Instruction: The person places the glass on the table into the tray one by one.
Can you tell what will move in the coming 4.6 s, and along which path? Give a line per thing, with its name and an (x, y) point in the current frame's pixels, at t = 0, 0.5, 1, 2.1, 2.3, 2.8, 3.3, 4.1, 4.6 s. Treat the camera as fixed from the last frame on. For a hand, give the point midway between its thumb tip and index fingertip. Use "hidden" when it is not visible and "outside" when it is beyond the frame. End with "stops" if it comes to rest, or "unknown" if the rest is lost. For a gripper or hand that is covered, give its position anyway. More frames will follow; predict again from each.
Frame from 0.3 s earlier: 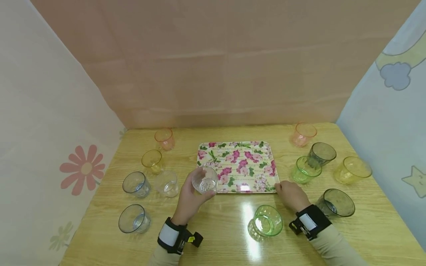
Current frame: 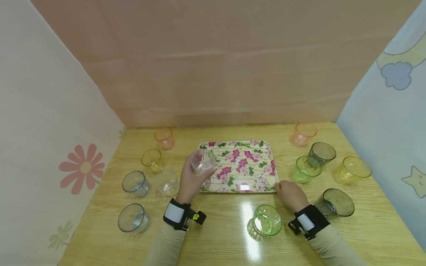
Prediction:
clear glass: (204, 163) (208, 145) (204, 143) stops
left hand: (209, 161) (211, 144) (208, 140) (210, 140) (208, 139) (203, 133) (220, 146) (269, 218) (274, 218)

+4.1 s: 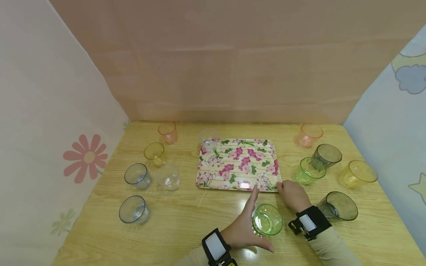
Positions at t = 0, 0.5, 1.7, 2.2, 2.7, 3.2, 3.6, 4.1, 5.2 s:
green glass: (267, 219) (267, 219) (237, 180) (209, 158) (207, 155) stops
left hand: (270, 218) (275, 219) (245, 181) (214, 156) (212, 154) (211, 154) (212, 153) (209, 152) (202, 164)

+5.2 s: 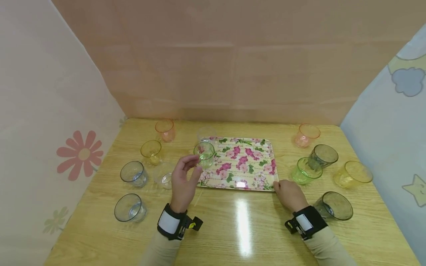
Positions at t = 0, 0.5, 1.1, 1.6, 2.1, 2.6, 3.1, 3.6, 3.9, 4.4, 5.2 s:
blue glass: (130, 209) (130, 209) (130, 209) (130, 209) (130, 209) (140, 199) (178, 179) (198, 171) (199, 172) stops
left hand: (200, 162) (157, 182) (107, 206) (126, 208) (132, 208) (145, 198) (185, 178) (205, 171) stops

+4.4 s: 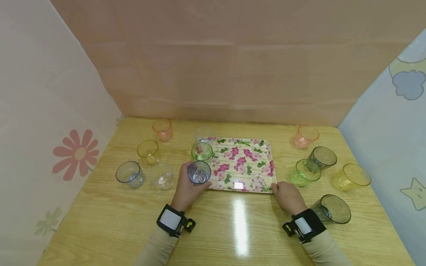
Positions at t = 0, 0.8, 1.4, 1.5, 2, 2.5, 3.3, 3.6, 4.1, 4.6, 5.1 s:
left hand: (204, 173) (204, 173) (185, 159) (186, 160) (190, 165) (194, 169) stops

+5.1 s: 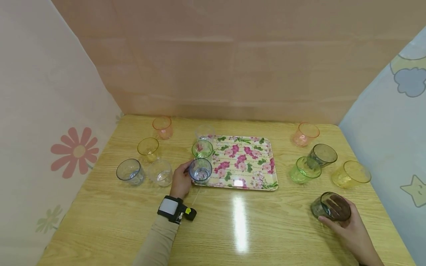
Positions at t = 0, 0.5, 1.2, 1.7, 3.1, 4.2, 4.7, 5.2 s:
dark smoky gray glass: (331, 207) (328, 203) (292, 168) (259, 147) (225, 137) stops
right hand: (335, 207) (332, 205) (294, 170) (261, 146) (228, 136) stops

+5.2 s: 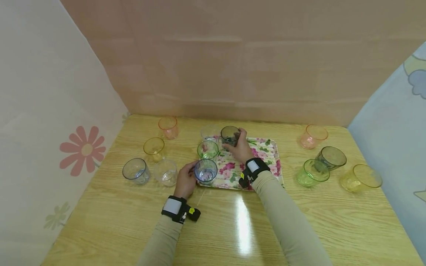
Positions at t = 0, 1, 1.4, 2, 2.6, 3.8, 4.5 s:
right hand: (235, 136) (243, 131) (257, 135) (316, 155) (334, 172) (326, 171) (319, 170)

